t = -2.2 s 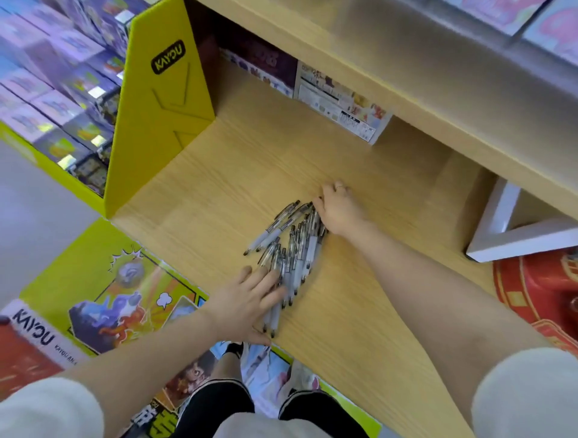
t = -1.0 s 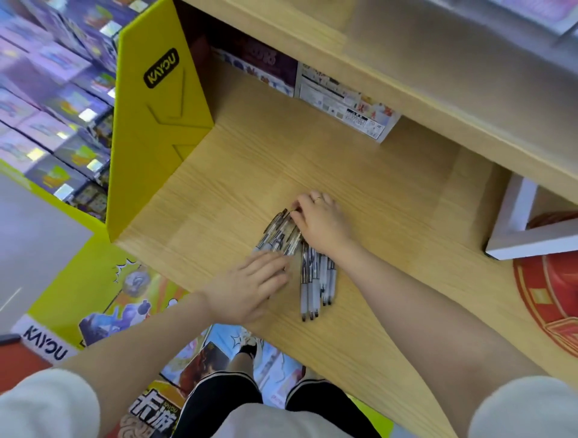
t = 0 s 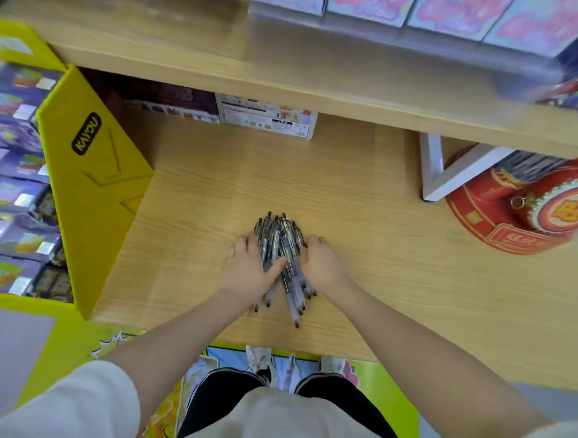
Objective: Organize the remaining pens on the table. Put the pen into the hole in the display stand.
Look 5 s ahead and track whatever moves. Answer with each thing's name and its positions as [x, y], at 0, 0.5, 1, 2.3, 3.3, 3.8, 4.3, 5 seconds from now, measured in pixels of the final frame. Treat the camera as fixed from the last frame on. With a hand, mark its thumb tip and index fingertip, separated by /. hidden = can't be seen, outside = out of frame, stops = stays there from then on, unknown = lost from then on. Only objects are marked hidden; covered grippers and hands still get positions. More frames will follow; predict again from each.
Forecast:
bunch of black and clear pens: [282, 257] [294, 260] [296, 260] [510, 228] [575, 207] [569, 188] [560, 188] [548, 190]
black and clear pen: hidden hidden hidden [571, 231] outside outside outside hidden
left hand: [284, 254]/[252, 227] [318, 270]/[266, 238] [296, 270]/[284, 246] [506, 235]/[516, 209] [562, 215]/[571, 198] [564, 197]/[567, 177] [559, 199]/[555, 175] [541, 200]/[544, 180]
right hand: [305, 246]/[309, 245] [336, 240]/[336, 246] [369, 235]/[368, 242] outside outside outside outside outside

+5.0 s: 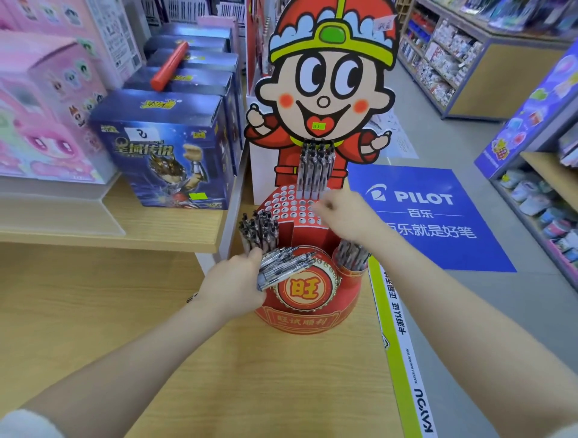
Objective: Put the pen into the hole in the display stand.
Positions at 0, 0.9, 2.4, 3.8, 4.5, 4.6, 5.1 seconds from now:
bunch of black and clear pens: [266, 273] [260, 272] [269, 275] [253, 270] [252, 269] [253, 269] [262, 279]
black and clear pen: hidden hidden [285, 265] [313, 180] [310, 182] hidden hidden
left hand: [263, 283]/[258, 264] [258, 283]/[252, 261] [268, 285]/[262, 264] [251, 283]/[245, 254] [248, 281]/[243, 258] [250, 282]/[243, 258] [259, 293]/[255, 271]
right hand: [313, 201]/[332, 222] [338, 178]/[332, 180] [295, 250]/[298, 249] [316, 174]/[321, 180] [314, 182]/[314, 188] [299, 189]/[310, 210] [290, 265]/[291, 261]

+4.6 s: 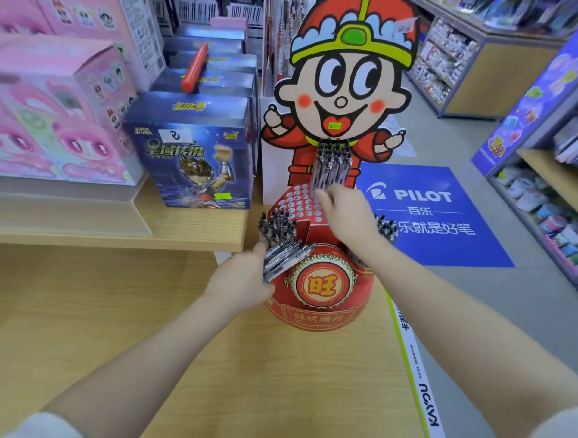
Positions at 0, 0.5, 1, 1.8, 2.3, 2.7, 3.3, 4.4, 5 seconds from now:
bunch of black and clear pens: [272, 267] [282, 277] [279, 277] [271, 266] [273, 267] [270, 269] [275, 268] [285, 265] [286, 262]
black and clear pen: hidden [297, 269] [313, 254] [346, 179] [341, 179] [331, 182] hidden hidden hidden
black and clear pen: hidden hidden hidden hidden hidden hidden hidden [341, 235] [352, 180]
left hand: [269, 280]/[262, 257] [280, 291]/[275, 270] [278, 289]/[268, 274] [271, 279]/[266, 253] [276, 281]/[272, 259] [276, 282]/[270, 258] [276, 283]/[269, 257] [292, 278]/[281, 260] [296, 269]/[282, 251]
right hand: [318, 188]/[327, 209] [312, 263]/[315, 259] [324, 235]/[326, 235] [353, 170]/[351, 171] [350, 165]/[348, 169] [335, 173]/[339, 180] [305, 233]/[316, 254] [350, 223]/[352, 226] [352, 170]/[362, 178]

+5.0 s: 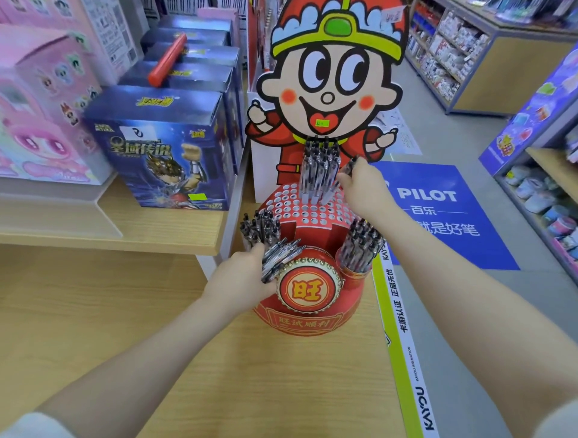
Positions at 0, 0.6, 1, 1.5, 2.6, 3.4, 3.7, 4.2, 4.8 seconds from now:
black and clear pen: hidden hidden [284, 254] [305, 250] [319, 184] [315, 184] hidden hidden hidden
black and clear pen: hidden hidden hidden hidden hidden hidden [273, 260] [286, 250] [337, 184]
left hand: [279, 273]/[266, 254] [275, 271]/[264, 257] [280, 273]/[270, 257] [285, 279]/[275, 266] [271, 268]/[265, 254] [276, 274]/[268, 257] [276, 281]/[269, 266] [283, 279]/[276, 260] [280, 268]/[274, 259]
right hand: [341, 170]/[350, 179] [337, 187]/[337, 201] [291, 253]/[293, 254] [315, 242]/[309, 242] [318, 166]/[330, 179] [304, 177]/[324, 198] [289, 235]/[287, 245] [299, 235]/[295, 242] [346, 172]/[347, 165]

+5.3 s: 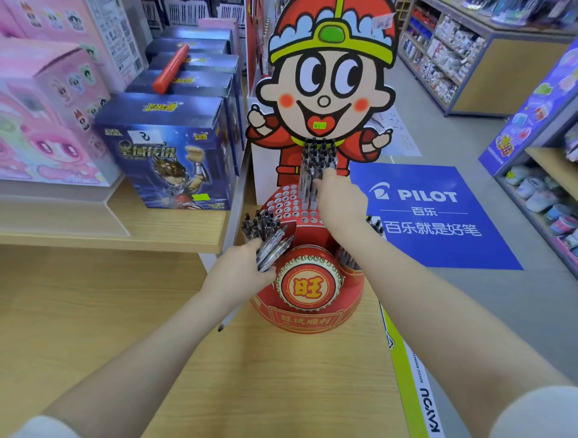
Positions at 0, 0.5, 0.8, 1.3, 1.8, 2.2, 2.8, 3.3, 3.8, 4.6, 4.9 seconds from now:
black and clear pen: hidden hidden hidden [289, 246] [334, 207] [334, 192] [328, 190] hidden hidden hidden hidden
black and clear pen: hidden hidden hidden hidden hidden hidden hidden hidden [298, 246] [324, 193] [310, 194]
left hand: [274, 264]/[267, 257] [273, 266]/[267, 255] [274, 270]/[269, 260] [278, 272]/[272, 265] [273, 267]/[274, 263] [277, 265]/[273, 257] [278, 269]/[279, 260] [270, 268]/[271, 263] [275, 278]/[272, 272] [275, 262]/[260, 249] [265, 260]/[259, 248]
right hand: [320, 175]/[330, 178] [320, 177]/[333, 191] [295, 222]/[291, 227] [306, 227]/[301, 235] [345, 193]/[343, 196] [335, 180]/[336, 187] [340, 196]/[332, 188] [292, 208]/[309, 231] [318, 230]/[311, 227] [330, 185]/[328, 185] [311, 185]/[315, 193]

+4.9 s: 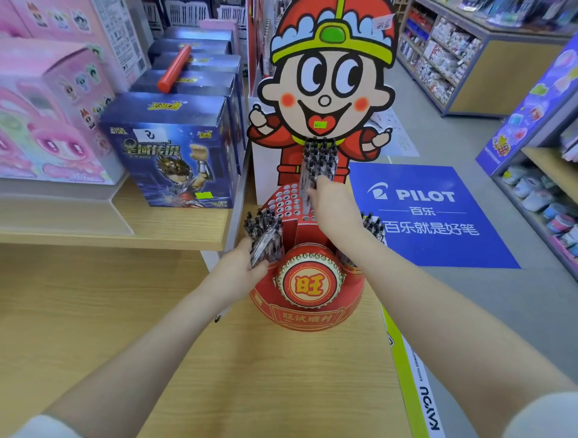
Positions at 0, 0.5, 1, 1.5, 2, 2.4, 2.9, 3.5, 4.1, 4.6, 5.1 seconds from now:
bunch of black and clear pens: [258, 254] [260, 260] [270, 271] [271, 271] [270, 256] [268, 259] [264, 256] [272, 266] [270, 254] [267, 253] [263, 255]
black and clear pen: hidden hidden [281, 260] [292, 245] [332, 189] [323, 191] hidden hidden hidden hidden hidden
black and clear pen: hidden hidden hidden hidden hidden hidden hidden [301, 244] [342, 200] [336, 194] [328, 194]
left hand: [268, 258]/[261, 247] [266, 265]/[266, 252] [281, 273]/[280, 265] [283, 271]/[276, 273] [283, 255]/[283, 248] [283, 258]/[280, 250] [276, 258]/[272, 260] [294, 261]/[285, 265] [289, 252]/[277, 257] [276, 253]/[278, 257] [275, 253]/[275, 261]
right hand: [312, 184]/[317, 191] [311, 193]/[321, 210] [284, 245]/[282, 252] [298, 241]/[288, 236] [339, 179]/[340, 182] [327, 182]/[335, 187] [310, 200]/[322, 219] [313, 229]/[305, 229] [352, 190]/[350, 193] [335, 182]/[344, 193] [325, 188]/[341, 193]

